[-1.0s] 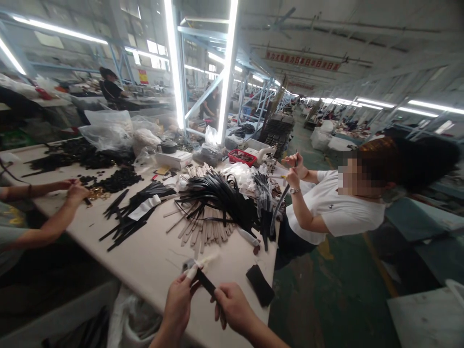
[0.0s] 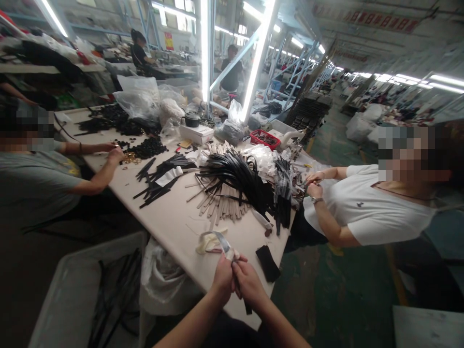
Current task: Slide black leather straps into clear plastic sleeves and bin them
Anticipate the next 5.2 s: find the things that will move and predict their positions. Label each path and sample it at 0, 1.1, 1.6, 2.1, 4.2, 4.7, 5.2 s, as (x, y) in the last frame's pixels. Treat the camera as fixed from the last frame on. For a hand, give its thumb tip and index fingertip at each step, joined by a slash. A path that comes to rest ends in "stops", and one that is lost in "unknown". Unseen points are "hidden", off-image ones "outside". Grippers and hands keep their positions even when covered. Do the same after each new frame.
black leather strap: (234, 273) (223, 259) (224, 258) (211, 250) hidden hidden hidden
black leather strap: hidden hidden hidden hidden (229, 198) (226, 190) (218, 199)
clear plastic sleeve: (223, 245) (218, 249) (216, 247) (196, 225) hidden hidden hidden
bunch of clear plastic sleeves: hidden hidden hidden hidden hidden (161, 260) (155, 252)
left hand: (232, 246)/(235, 253) (220, 245)/(222, 243) (227, 260)/(230, 259) (199, 220)/(201, 220) (173, 259)/(171, 252) (159, 254)/(158, 253) (152, 253)/(151, 253)
right hand: (232, 264)/(231, 278) (229, 269)/(228, 281) (228, 264)/(228, 269) (227, 277)/(228, 276) (235, 204)/(236, 200) (230, 194)/(230, 193) (222, 206)/(223, 208)

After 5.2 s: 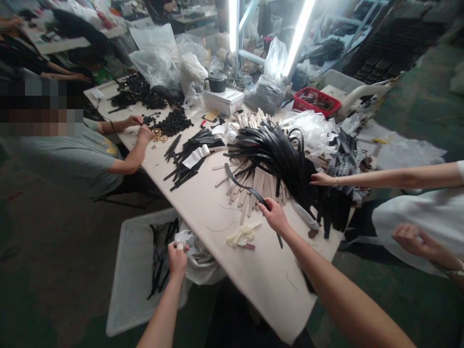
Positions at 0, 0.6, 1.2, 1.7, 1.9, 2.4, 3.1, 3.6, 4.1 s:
black leather strap: (254, 194) (276, 252) (301, 274) outside (389, 301) (303, 310) (284, 294) (305, 304) (292, 298)
clear plastic sleeve: hidden hidden hidden hidden hidden (225, 244) (265, 264) (272, 268) (257, 265)
bunch of clear plastic sleeves: (186, 240) (242, 220) (240, 220) (244, 227) (242, 226) (254, 233) stops
left hand: (182, 244)/(181, 244) (240, 191)/(234, 187) (221, 251)/(219, 245) (219, 252)/(220, 252) (216, 250)/(217, 251) (227, 251)/(231, 245) (262, 260)/(263, 256) (280, 270)/(273, 262) (277, 274)/(271, 270)
right hand: (260, 205)/(261, 206) (279, 268)/(281, 260) (328, 295)/(316, 277) (463, 335)/(429, 301) (384, 306)/(367, 288) (285, 292)/(282, 290) (276, 278)/(274, 279) (290, 287)/(288, 279) (291, 300)/(283, 292)

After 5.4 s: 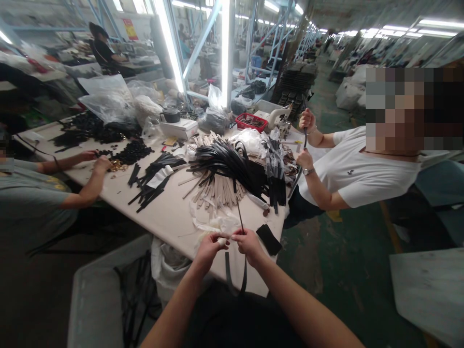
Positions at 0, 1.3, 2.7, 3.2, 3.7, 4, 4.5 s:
black leather strap: (244, 261) (240, 248) (229, 258) (221, 248) (227, 251) (229, 247) (228, 246)
clear plastic sleeve: (223, 236) (212, 220) (210, 233) (201, 221) (211, 231) (214, 227) (222, 240)
left hand: (228, 241)/(229, 239) (216, 214)/(216, 215) (220, 241)/(221, 241) (211, 221)/(217, 226) (217, 231)/(225, 235) (225, 232)/(230, 236) (222, 233)/(227, 233)
right hand: (232, 237)/(234, 237) (240, 238)/(239, 252) (224, 249)/(225, 260) (218, 244)/(218, 254) (220, 246)/(219, 254) (225, 243)/(227, 253) (231, 251)/(231, 261)

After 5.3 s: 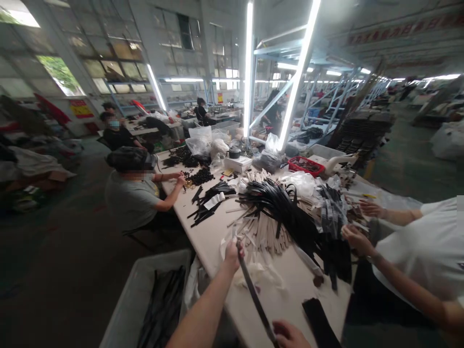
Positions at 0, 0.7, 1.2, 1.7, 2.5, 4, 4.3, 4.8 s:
black leather strap: (246, 276) (270, 284) (274, 266) (209, 314) hidden hidden hidden hidden
clear plastic sleeve: (238, 251) (269, 284) (271, 289) (203, 304) hidden hidden hidden hidden
bunch of clear plastic sleeves: (250, 259) (250, 259) (250, 259) (250, 259) (250, 259) (265, 259) (258, 256) (258, 256)
left hand: (239, 238)/(242, 240) (279, 240)/(281, 244) (275, 275)/(274, 278) (184, 265)/(188, 263) unknown
right hand: (275, 326)/(274, 324) (278, 218)/(272, 222) (286, 202)/(279, 205) (214, 325)/(211, 327) (227, 283)/(227, 284) (265, 264)/(263, 270) (266, 259)/(264, 268) (267, 255)/(266, 261)

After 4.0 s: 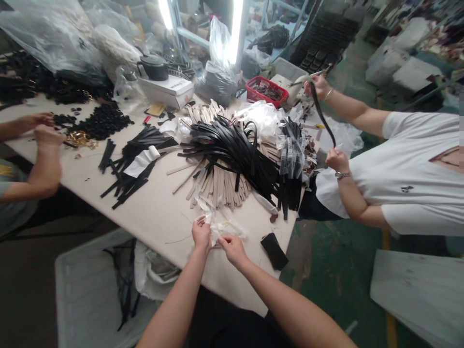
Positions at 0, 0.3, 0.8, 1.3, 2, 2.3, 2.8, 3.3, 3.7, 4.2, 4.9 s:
black leather strap: hidden hidden hidden hidden hidden hidden (219, 165) (220, 178) (296, 213) outside (252, 327)
clear plastic sleeve: (212, 227) (216, 231) (215, 230) (209, 222) (208, 220) (208, 218) (198, 227) (193, 232) (194, 239) (200, 258) (210, 264)
left hand: (210, 218)/(207, 217) (219, 231)/(220, 233) (218, 229)/(218, 228) (211, 221)/(208, 220) (211, 216)/(209, 217) (211, 216)/(211, 216) (204, 222)/(202, 222) (199, 230)/(195, 227) (199, 235)/(195, 232) (206, 256)/(203, 248) (218, 266)/(217, 261)
right hand: (219, 239)/(218, 245) (220, 232)/(219, 242) (222, 224)/(221, 231) (218, 220)/(218, 225) (212, 218)/(215, 223) (212, 217)/(213, 221) (234, 178)/(233, 173) (220, 175)/(217, 173) (275, 208)/(267, 199) (259, 317)/(244, 313) (238, 318)/(232, 311)

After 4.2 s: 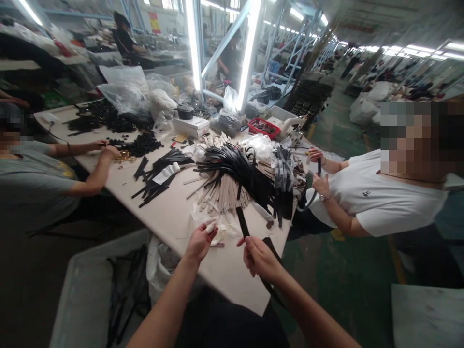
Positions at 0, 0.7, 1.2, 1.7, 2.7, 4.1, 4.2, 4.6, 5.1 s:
black leather strap: (255, 259) (245, 267) (247, 262) (239, 259) (232, 270) (223, 263) (225, 267) (218, 263) (221, 261)
clear plastic sleeve: (211, 227) (218, 230) (229, 237) (226, 220) (211, 239) (205, 245) (205, 246) (209, 252) (222, 268)
left hand: (215, 225)/(213, 222) (223, 229)/(223, 231) (234, 241)/(231, 247) (232, 235)/(231, 239) (224, 252)/(226, 256) (222, 255)/(224, 257) unknown
right hand: (246, 237)/(239, 246) (235, 258)/(232, 259) (236, 253)/(232, 260) (231, 247)/(230, 254) (227, 264)/(226, 274) (226, 271)/(228, 285) (224, 271)/(229, 286) (235, 285)/(236, 290) (212, 202)/(210, 203)

